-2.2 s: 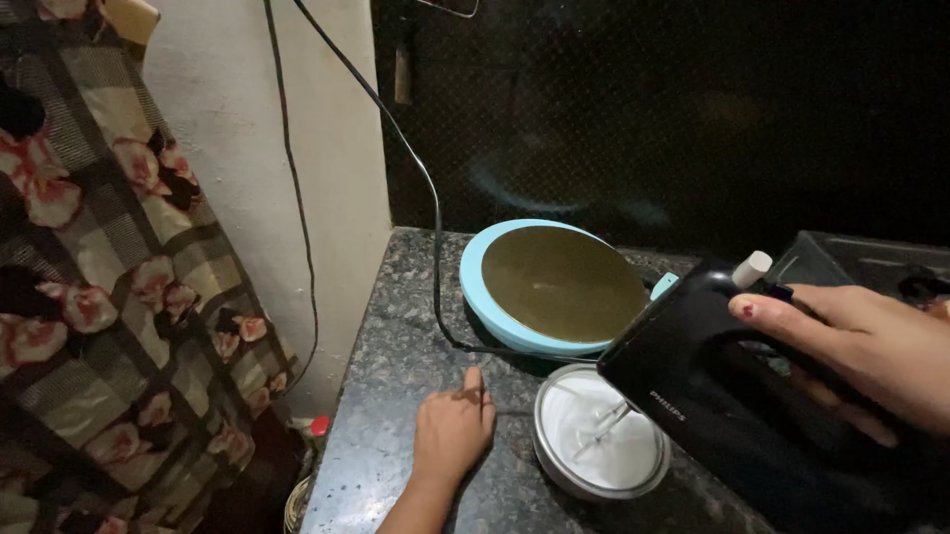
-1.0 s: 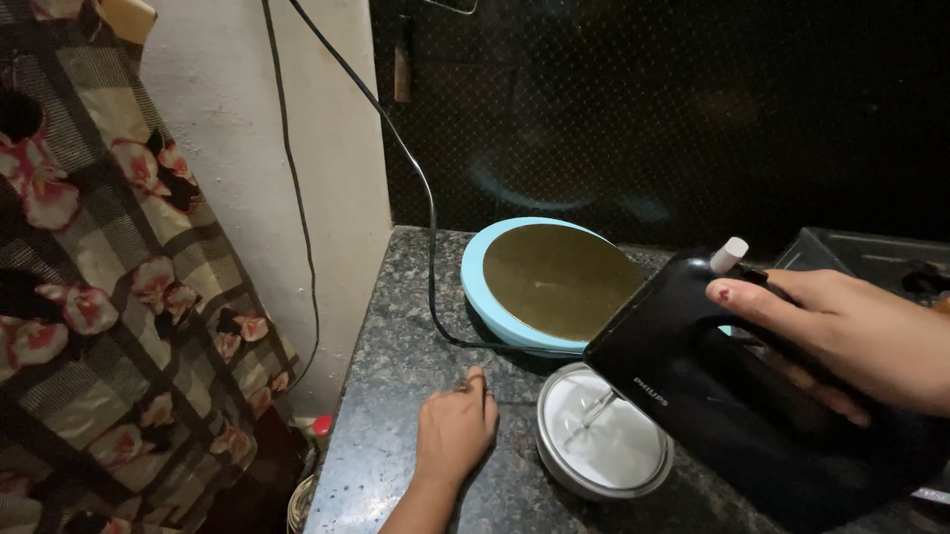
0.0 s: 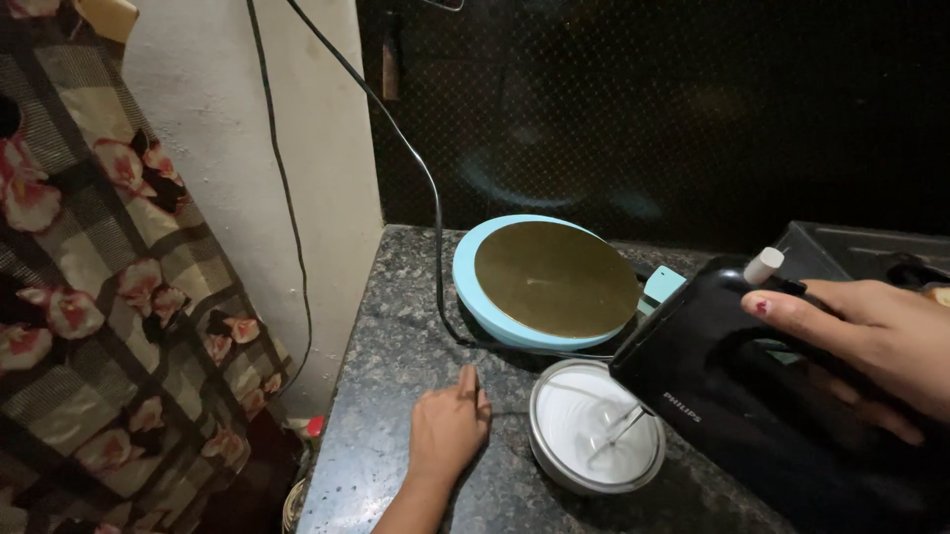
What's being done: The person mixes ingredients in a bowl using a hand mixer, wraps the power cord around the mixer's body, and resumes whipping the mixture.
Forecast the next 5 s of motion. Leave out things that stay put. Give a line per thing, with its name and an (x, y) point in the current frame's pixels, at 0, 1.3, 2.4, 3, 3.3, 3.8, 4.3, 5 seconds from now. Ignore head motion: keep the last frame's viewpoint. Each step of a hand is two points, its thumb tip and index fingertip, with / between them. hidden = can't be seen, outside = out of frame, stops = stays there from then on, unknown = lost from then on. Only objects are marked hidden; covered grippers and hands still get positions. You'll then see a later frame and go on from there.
black Philips hand mixer: (772, 403) (777, 401) (744, 397) (775, 401) (747, 389) (737, 390) (767, 405) (744, 386)
right hand: (768, 300)/(809, 356) (768, 294)/(809, 359) (722, 292)/(747, 347) (762, 296)/(799, 356) (726, 284)/(768, 345) (724, 292)/(762, 350) (763, 289)/(783, 364) (747, 269)/(779, 353)

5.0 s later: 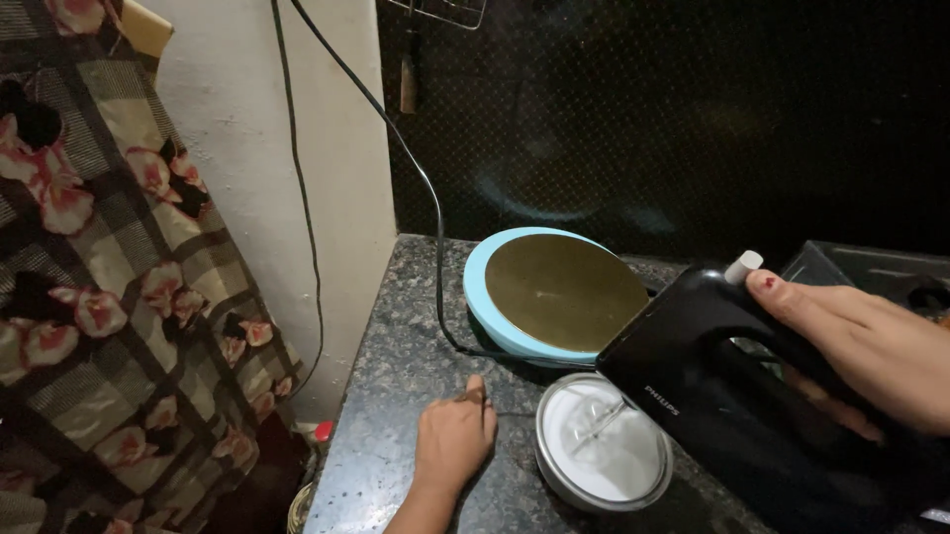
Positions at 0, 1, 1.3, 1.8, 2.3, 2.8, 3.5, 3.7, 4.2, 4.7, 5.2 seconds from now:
black Philips hand mixer: (754, 403) (744, 401) (747, 404) (747, 404) (737, 397) (771, 414) (758, 397) (744, 391) (742, 405) (774, 418) (784, 411)
right hand: (757, 287)/(790, 371) (713, 311)/(764, 360) (718, 312)/(749, 351) (717, 311)/(752, 350) (704, 304)/(743, 343) (748, 325)/(776, 369) (734, 302)/(789, 354) (717, 300)/(777, 344) (708, 316)/(746, 355) (752, 332)/(797, 383) (769, 319)/(818, 372)

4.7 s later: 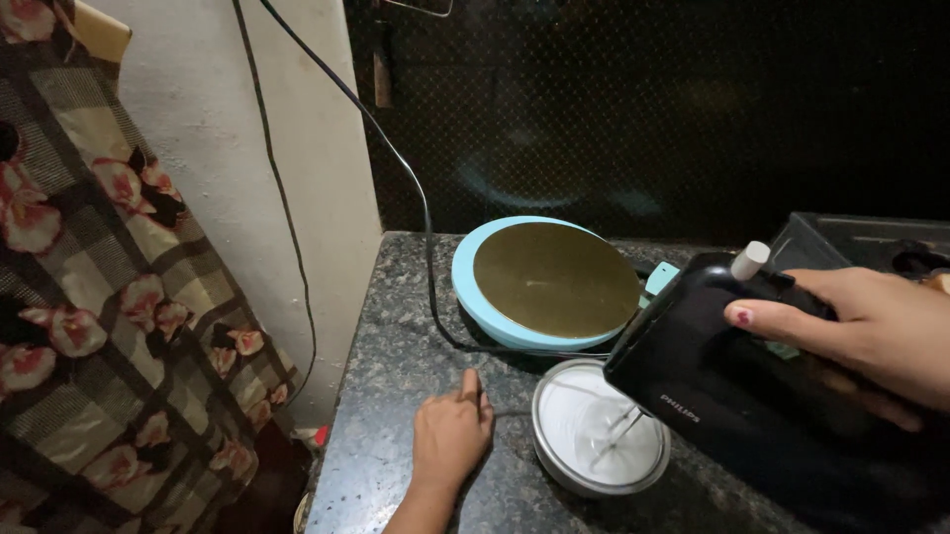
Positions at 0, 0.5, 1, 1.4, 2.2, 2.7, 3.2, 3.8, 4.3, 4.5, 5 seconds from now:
black Philips hand mixer: (764, 393) (774, 386) (734, 374) (732, 389) (751, 388) (757, 384) (757, 388) (756, 384) (752, 386) (756, 382) (759, 382)
right hand: (739, 309)/(786, 357) (755, 294)/(806, 345) (701, 286)/(758, 328) (713, 286)/(749, 347) (735, 270)/(761, 335) (734, 309)/(769, 316) (740, 327)/(752, 308) (727, 318)/(743, 291) (727, 335)/(743, 297) (724, 327)/(758, 287) (724, 330)/(738, 296)

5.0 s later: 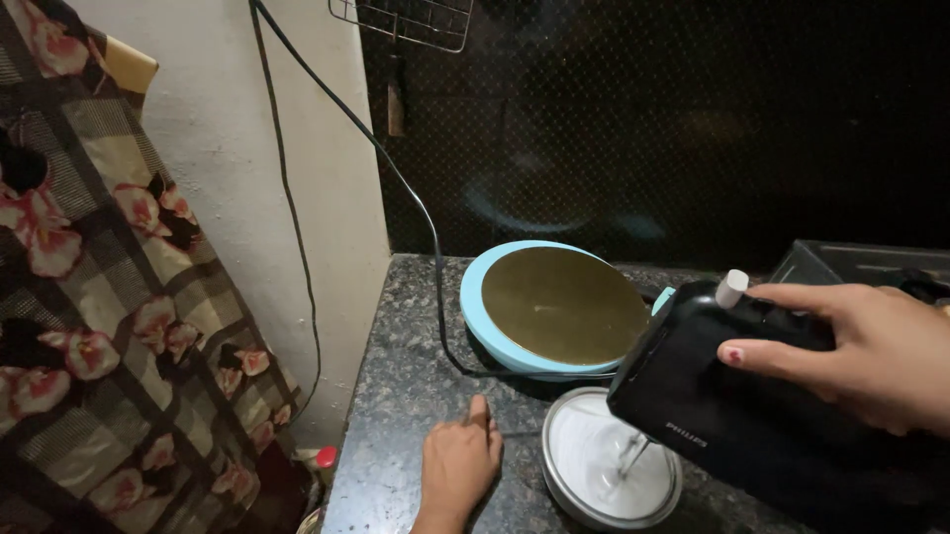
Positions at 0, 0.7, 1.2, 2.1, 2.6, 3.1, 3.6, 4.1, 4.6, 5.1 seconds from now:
black Philips hand mixer: (766, 409) (753, 412) (778, 407) (732, 398) (741, 407) (770, 415) (761, 398) (729, 388) (717, 406) (732, 399)
left hand: (493, 426)/(480, 416) (492, 424)/(482, 420) (492, 424)/(483, 418) (492, 424)/(480, 404) (488, 424)/(479, 411) (489, 425)/(478, 419) (490, 432)/(477, 407) (477, 439)/(462, 418) (469, 438)/(453, 414) (473, 440)/(455, 408)
right hand: (730, 357)/(743, 323) (721, 368)/(758, 316) (749, 353)/(767, 327) (684, 333)/(715, 293) (696, 359)/(723, 303) (736, 361)/(770, 323) (726, 346)/(759, 301) (693, 306)/(688, 310) (691, 357)/(687, 326) (723, 319)/(713, 348)

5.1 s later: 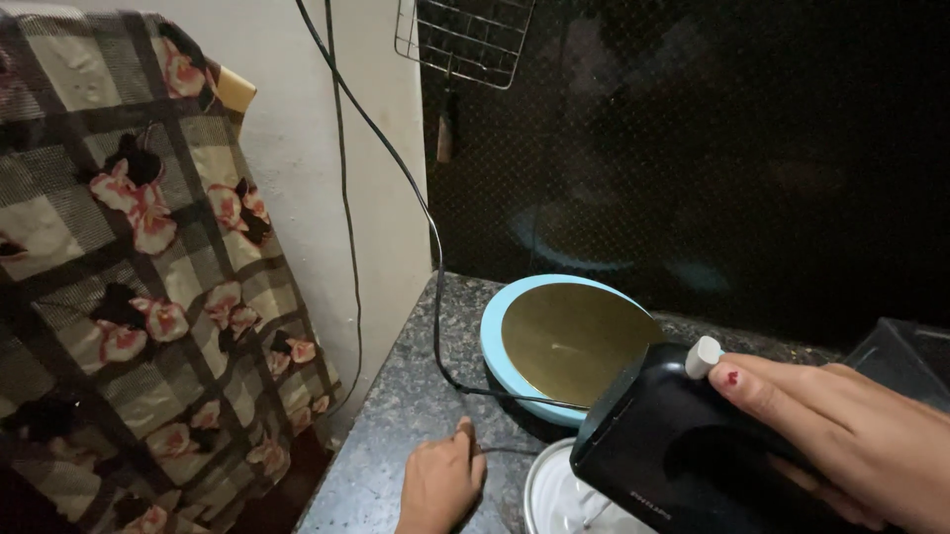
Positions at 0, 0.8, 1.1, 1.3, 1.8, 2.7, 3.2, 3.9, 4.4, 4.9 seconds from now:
black Philips hand mixer: (726, 458) (727, 469) (751, 476) (767, 478) (749, 472) (779, 481) (776, 481) (734, 469) (776, 480) (785, 467)
left hand: (478, 452)/(466, 419) (477, 447)/(465, 423) (476, 444)/(466, 432) (477, 449)/(465, 438) (478, 446)/(469, 420) (481, 444)/(465, 439) (481, 449)/(469, 438) (481, 447)/(471, 417) stops
right hand: (723, 376)/(718, 404) (723, 377)/(760, 462) (718, 428)/(733, 412) (731, 429)/(751, 419) (717, 428)/(741, 403) (742, 430)/(752, 419) (733, 435)/(748, 412) (670, 409)/(705, 408) (708, 419)/(745, 423) (728, 404)/(756, 404)

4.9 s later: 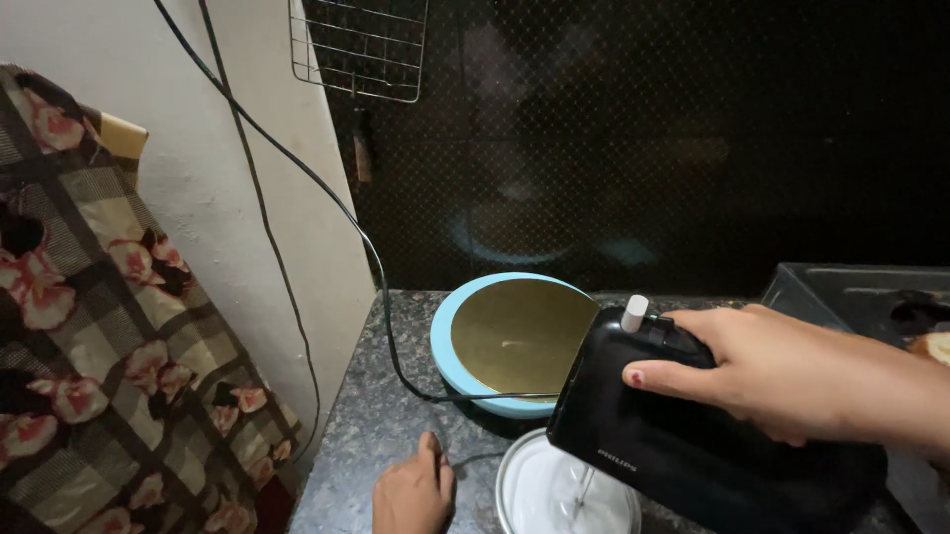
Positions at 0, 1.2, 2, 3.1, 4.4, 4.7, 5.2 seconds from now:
black Philips hand mixer: (701, 426) (661, 445) (709, 435) (658, 420) (678, 433) (695, 434) (693, 419)
right hand: (643, 377)/(672, 371) (587, 401)/(626, 399) (651, 389)/(677, 380) (593, 370)/(632, 376) (616, 397)/(640, 373) (638, 399)/(654, 380) (635, 381)/(649, 358)

